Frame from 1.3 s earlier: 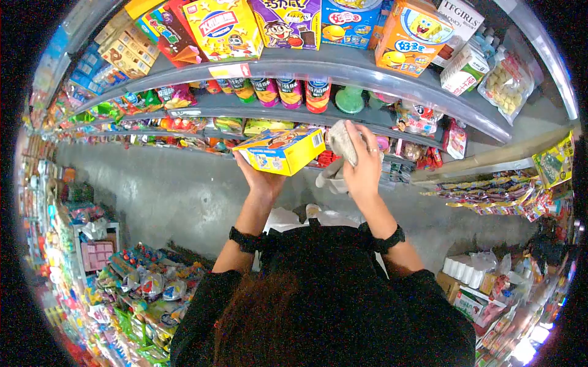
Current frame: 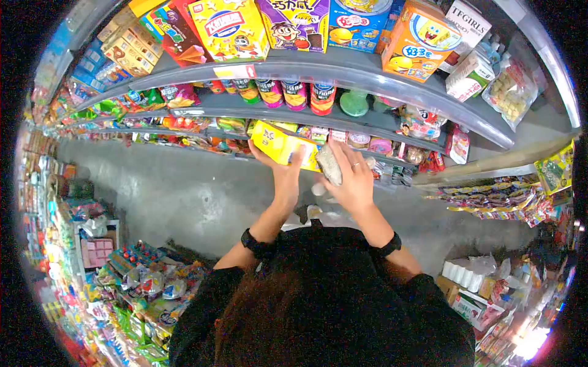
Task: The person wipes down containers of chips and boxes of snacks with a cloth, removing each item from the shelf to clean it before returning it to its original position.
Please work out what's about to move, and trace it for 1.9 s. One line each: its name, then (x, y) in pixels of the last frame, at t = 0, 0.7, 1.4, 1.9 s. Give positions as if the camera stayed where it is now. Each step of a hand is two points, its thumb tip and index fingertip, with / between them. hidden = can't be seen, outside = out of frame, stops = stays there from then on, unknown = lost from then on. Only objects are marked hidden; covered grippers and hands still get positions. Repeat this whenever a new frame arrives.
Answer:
yellow snack box: (285, 147) (295, 146) (300, 154) (291, 145)
grey-white cleaning cloth: (329, 165) (349, 168) (353, 154) (349, 182)
left hand: (299, 149)/(252, 141) (299, 157)/(275, 133) (287, 152)/(279, 138) (267, 134)/(267, 128)
right hand: (322, 179)/(330, 144) (355, 153)/(365, 130) (351, 149)/(349, 126) (352, 172)/(344, 156)

